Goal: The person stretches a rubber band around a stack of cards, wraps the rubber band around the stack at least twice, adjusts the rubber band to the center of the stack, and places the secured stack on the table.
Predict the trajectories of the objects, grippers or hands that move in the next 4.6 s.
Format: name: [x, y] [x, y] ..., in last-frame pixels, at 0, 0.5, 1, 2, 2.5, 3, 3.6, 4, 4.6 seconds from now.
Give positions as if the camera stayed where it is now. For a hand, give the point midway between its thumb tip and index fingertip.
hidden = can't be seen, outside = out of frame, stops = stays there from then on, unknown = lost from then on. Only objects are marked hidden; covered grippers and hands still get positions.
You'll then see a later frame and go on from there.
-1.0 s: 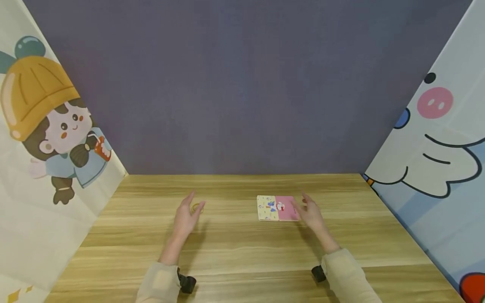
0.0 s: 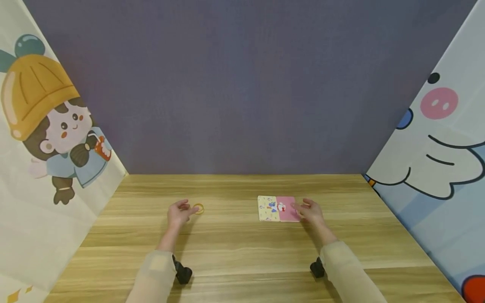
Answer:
left hand: [193, 205] [194, 208] [196, 209] [198, 213] [198, 214] [198, 213] [199, 210] [202, 205] [206, 203]
right hand: [302, 204] [299, 208] [297, 210] [295, 214] [294, 215] [294, 213] [295, 212] [297, 209] [299, 209]

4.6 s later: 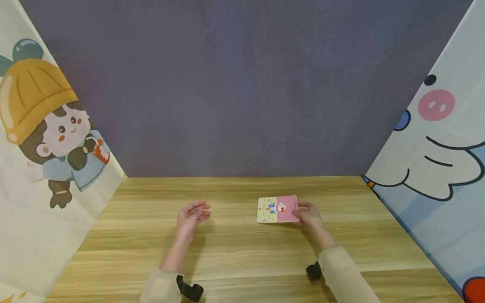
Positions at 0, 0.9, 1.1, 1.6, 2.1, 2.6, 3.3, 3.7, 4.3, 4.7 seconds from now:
yellow rubber band: [203, 216] [212, 216] [215, 216] [212, 207] [215, 210] [222, 216] [234, 216] [241, 212] stops
pink and yellow stack of cards: [277, 210] [276, 205] [274, 204] [271, 203] [269, 204] [268, 205] [263, 206] [261, 208] [259, 214] [256, 220]
left hand: [205, 205] [213, 208] [213, 206] [210, 202] [220, 203] [231, 209] [242, 214] [244, 213] stops
right hand: [298, 211] [300, 205] [298, 203] [294, 203] [293, 205] [292, 207] [288, 209] [286, 210] [282, 214] [280, 218]

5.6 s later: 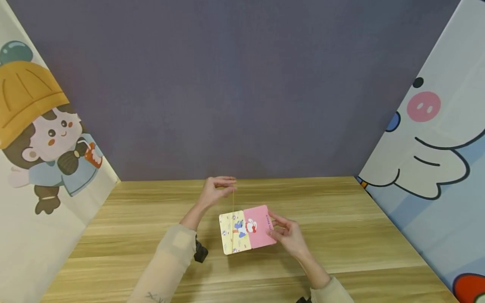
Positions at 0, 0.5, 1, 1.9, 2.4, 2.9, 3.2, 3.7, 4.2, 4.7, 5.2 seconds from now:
yellow rubber band: [233, 221] [232, 222] [227, 230] [229, 229] [231, 229] [231, 229] [231, 234] [233, 236] [237, 231] [242, 223] [244, 220]
pink and yellow stack of cards: [247, 229] [248, 230] [246, 233] [248, 232] [250, 231] [250, 230] [249, 233] [252, 230] [255, 225] [258, 220] [260, 219]
left hand: [237, 187] [238, 182] [234, 193] [242, 204] [243, 206] [244, 209] [243, 220] [246, 221] [247, 221] [252, 222] [252, 221]
right hand: [270, 225] [271, 226] [270, 228] [273, 227] [274, 227] [274, 226] [274, 228] [276, 227] [278, 224] [283, 222] [286, 219]

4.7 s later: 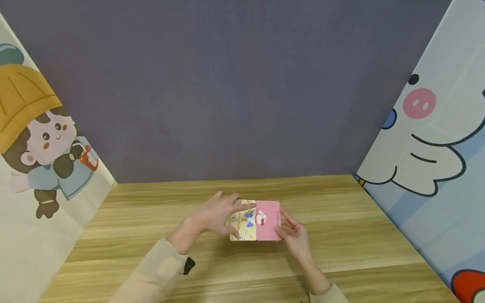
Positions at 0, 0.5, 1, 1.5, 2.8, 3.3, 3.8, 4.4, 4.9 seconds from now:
yellow rubber band: [239, 224] [240, 221] [242, 220] [243, 220] [241, 218] [240, 219] [243, 215] [245, 211] [245, 207]
pink and yellow stack of cards: [255, 221] [257, 219] [259, 219] [260, 218] [259, 217] [259, 218] [261, 216] [262, 213] [262, 209]
left hand: [249, 223] [249, 221] [249, 223] [248, 225] [244, 225] [242, 229] [241, 224] [238, 223] [237, 225]
right hand: [281, 221] [283, 218] [286, 220] [287, 218] [286, 216] [286, 218] [289, 217] [292, 217] [292, 215]

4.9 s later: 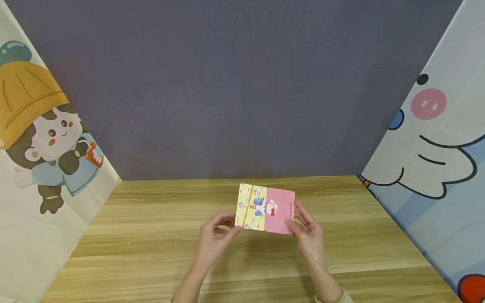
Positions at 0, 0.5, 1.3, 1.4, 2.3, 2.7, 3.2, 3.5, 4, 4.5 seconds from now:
pink and yellow stack of cards: [265, 209] [264, 208] [257, 207] [257, 207] [258, 206] [257, 208] [257, 207] [257, 207] [254, 206] [253, 206]
left hand: [240, 225] [243, 229] [255, 233] [254, 233] [245, 232] stops
right hand: [296, 215] [294, 214] [287, 213] [287, 213] [289, 212] [287, 213] [287, 211] [286, 210] [284, 209] [282, 207]

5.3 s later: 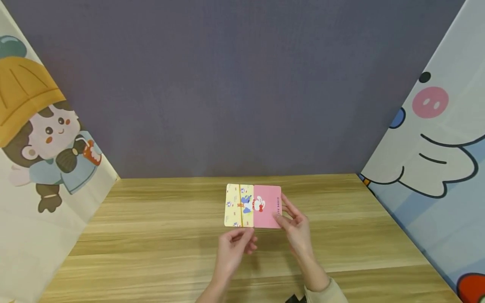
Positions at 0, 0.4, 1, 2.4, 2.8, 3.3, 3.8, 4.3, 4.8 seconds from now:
yellow rubber band: [241, 205] [242, 206] [240, 212] [239, 213] [240, 213] [242, 211] [242, 212] [242, 213] [239, 217]
left hand: [256, 233] [252, 231] [241, 205] [239, 195] [243, 197] [240, 193] [242, 195] [243, 196] [249, 198]

